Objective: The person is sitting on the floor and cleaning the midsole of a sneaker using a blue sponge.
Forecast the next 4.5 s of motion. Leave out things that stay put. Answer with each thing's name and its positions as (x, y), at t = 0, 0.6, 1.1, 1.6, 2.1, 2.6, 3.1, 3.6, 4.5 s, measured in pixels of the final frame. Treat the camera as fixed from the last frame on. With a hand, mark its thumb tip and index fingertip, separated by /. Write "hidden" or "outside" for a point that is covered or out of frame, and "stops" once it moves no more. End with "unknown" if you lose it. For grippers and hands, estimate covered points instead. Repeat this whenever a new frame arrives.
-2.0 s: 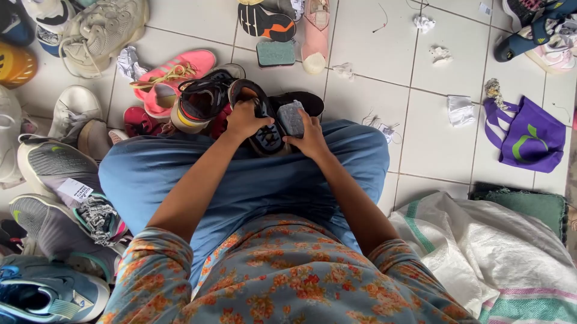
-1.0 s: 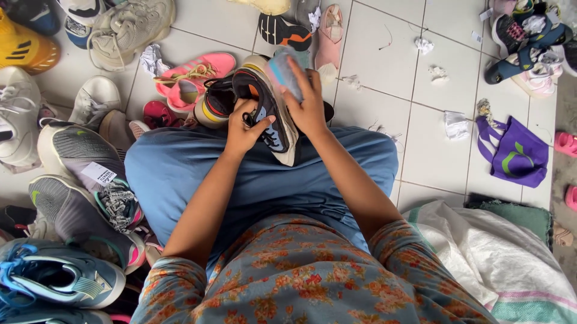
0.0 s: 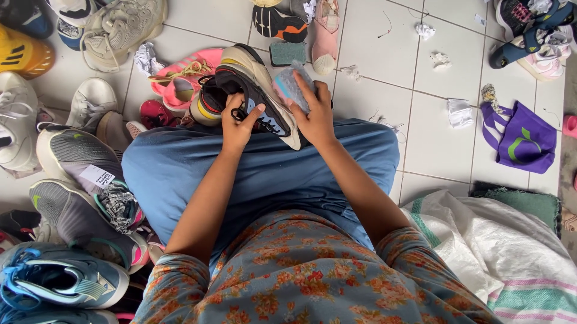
black and blue sneaker with cream midsole: (258, 96) (252, 86) (259, 92) (258, 98) (255, 90) (250, 89) (243, 85) (256, 97) (249, 86)
blue and pink layered sponge: (293, 87) (286, 105) (303, 76) (262, 76) (290, 79) (314, 84) (267, 81) (258, 73) (301, 89)
left hand: (259, 105)/(255, 97) (253, 101)/(252, 91) (257, 103)/(255, 95) (267, 108)/(263, 100) (254, 101)/(253, 94) (247, 97)/(245, 89) (255, 102)/(254, 97) (257, 102)/(256, 96) (247, 97)/(245, 89)
right hand: (294, 101)/(296, 75) (286, 122)/(286, 95) (300, 91)/(303, 65) (264, 96)/(264, 64) (290, 94)/(292, 66) (311, 100)/(316, 74) (266, 101)/(266, 71) (261, 93)/(257, 65) (298, 105)/(301, 80)

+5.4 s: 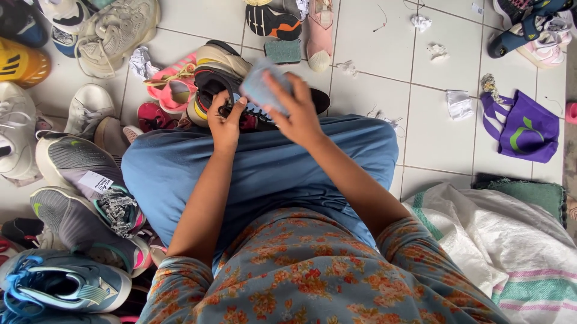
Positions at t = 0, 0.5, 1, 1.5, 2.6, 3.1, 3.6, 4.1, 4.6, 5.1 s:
black and blue sneaker with cream midsole: (234, 83) (239, 95) (243, 87) (246, 90) (250, 94) (239, 83) (243, 82) (257, 101) (246, 81) (249, 81)
blue and pink layered sponge: (266, 86) (246, 75) (298, 85) (302, 84) (281, 77) (269, 107) (306, 101) (298, 114) (341, 71) (328, 60)
left hand: (242, 98)/(239, 92) (248, 99)/(246, 98) (245, 99)/(241, 92) (246, 98)/(244, 91) (250, 102)/(248, 95) (244, 97)/(245, 94) (239, 89)/(238, 90) (247, 96)/(246, 109) (257, 95)/(253, 95) (272, 97)/(240, 129)
right hand: (265, 105)/(266, 77) (251, 95)/(243, 64) (297, 101)/(300, 75) (296, 101)/(302, 74) (280, 91)/(281, 64) (273, 123)/(269, 100) (304, 115)/(315, 87) (305, 122)/(302, 101) (344, 90)/(361, 41) (322, 85)/(337, 45)

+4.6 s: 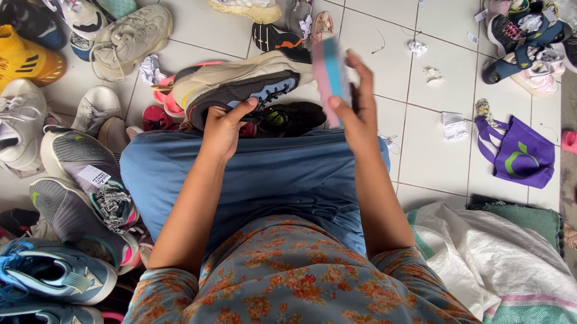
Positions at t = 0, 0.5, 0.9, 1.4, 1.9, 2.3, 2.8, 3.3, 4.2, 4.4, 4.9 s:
black and blue sneaker with cream midsole: (245, 88) (247, 88) (236, 90) (240, 91) (244, 94) (240, 98) (236, 100) (235, 97) (230, 102) (237, 100) (231, 92)
blue and pink layered sponge: (331, 81) (319, 71) (266, 86) (277, 92) (318, 82) (284, 92) (272, 77) (306, 88) (259, 101) (274, 78) (322, 80)
left hand: (255, 102)/(252, 102) (268, 103)/(237, 131) (257, 111)/(242, 127) (258, 108)/(247, 135) (261, 108)/(248, 136) (258, 119)/(250, 140) (254, 128)/(252, 136) (256, 111)/(244, 135) (265, 116)/(250, 141) (261, 120)/(246, 147) (247, 102)/(242, 89)
right hand: (333, 99)/(350, 55) (314, 94)/(327, 57) (269, 111)/(266, 74) (276, 112)/(279, 82) (311, 98)/(322, 71) (285, 112)/(282, 81) (274, 96)/(267, 65) (299, 107)/(310, 77) (260, 126)/(256, 90) (275, 99)/(272, 67) (313, 96)/(327, 68)

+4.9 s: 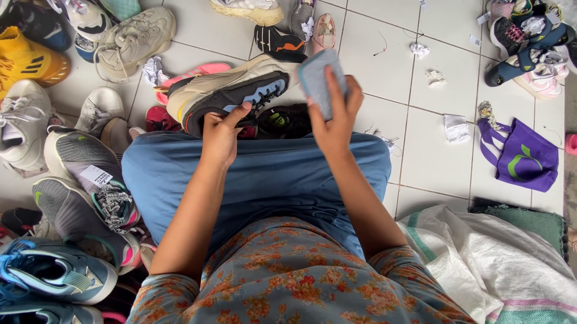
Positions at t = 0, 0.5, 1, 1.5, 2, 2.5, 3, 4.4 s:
black and blue sneaker with cream midsole: (233, 95) (239, 98) (238, 102) (257, 90) (258, 86) (254, 88) (251, 91) (244, 105)
blue and pink layered sponge: (323, 83) (282, 93) (263, 86) (336, 74) (288, 92) (296, 77) (340, 68) (299, 78)
left hand: (248, 104)/(243, 91) (260, 109)/(258, 109) (268, 115)/(239, 131) (248, 101)/(244, 111) (257, 95)/(262, 94) (256, 102)/(255, 107) (257, 103)/(249, 115) (263, 119)/(249, 145)
right hand: (313, 98)/(327, 71) (279, 116)/(286, 83) (268, 105)/(260, 74) (325, 87)/(341, 63) (283, 110)/(292, 85) (293, 97)/(298, 69) (328, 84)/(348, 58) (297, 99)/(298, 67)

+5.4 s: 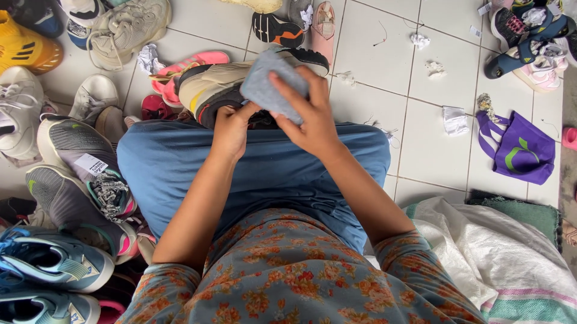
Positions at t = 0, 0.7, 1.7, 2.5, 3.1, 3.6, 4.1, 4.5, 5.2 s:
black and blue sneaker with cream midsole: (242, 90) (260, 75) (242, 103) (267, 141) (292, 116) (284, 82) (250, 86) (246, 86) (252, 89)
blue and pink layered sponge: (275, 86) (324, 77) (281, 85) (351, 131) (331, 137) (354, 84) (262, 82) (271, 89) (283, 92)
left hand: (264, 100)/(265, 92) (233, 82)/(246, 81) (267, 120)/(267, 127) (267, 147)/(268, 146) (264, 122)/(282, 116) (294, 97)/(276, 110) (276, 108)/(275, 120) (268, 101)/(249, 114) (245, 95)/(245, 96)
right hand: (274, 110)/(275, 77) (312, 95)/(330, 70) (288, 108)/(278, 74) (337, 143)/(362, 125) (321, 153)/(342, 135) (346, 101)/(362, 74) (262, 104)/(258, 71) (269, 108)/(272, 81) (280, 110)/(289, 87)

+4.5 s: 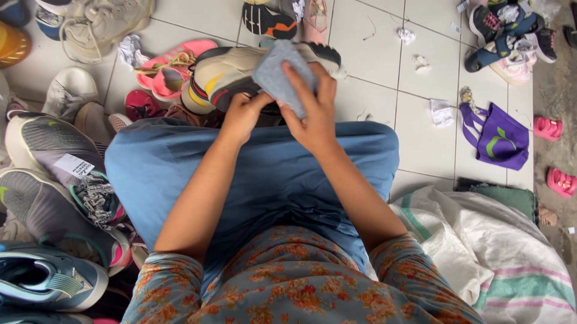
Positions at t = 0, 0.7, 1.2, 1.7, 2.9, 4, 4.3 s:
black and blue sneaker with cream midsole: (252, 76) (256, 80) (249, 93) (246, 94) (252, 88) (254, 88) (259, 81)
blue and pink layered sponge: (285, 77) (291, 83) (280, 82) (273, 74) (315, 64) (305, 77) (303, 82)
left hand: (276, 92)/(256, 106) (249, 86)/(249, 88) (266, 106)/(264, 111) (270, 108)/(273, 104) (256, 95)/(237, 112) (258, 97)/(238, 111) (249, 93)/(248, 89)
right hand: (281, 98)/(287, 68) (287, 102)/(298, 77) (283, 100)/(278, 71) (276, 92)/(270, 62) (312, 80)/(317, 54) (297, 93)/(304, 70) (300, 98)/(307, 74)

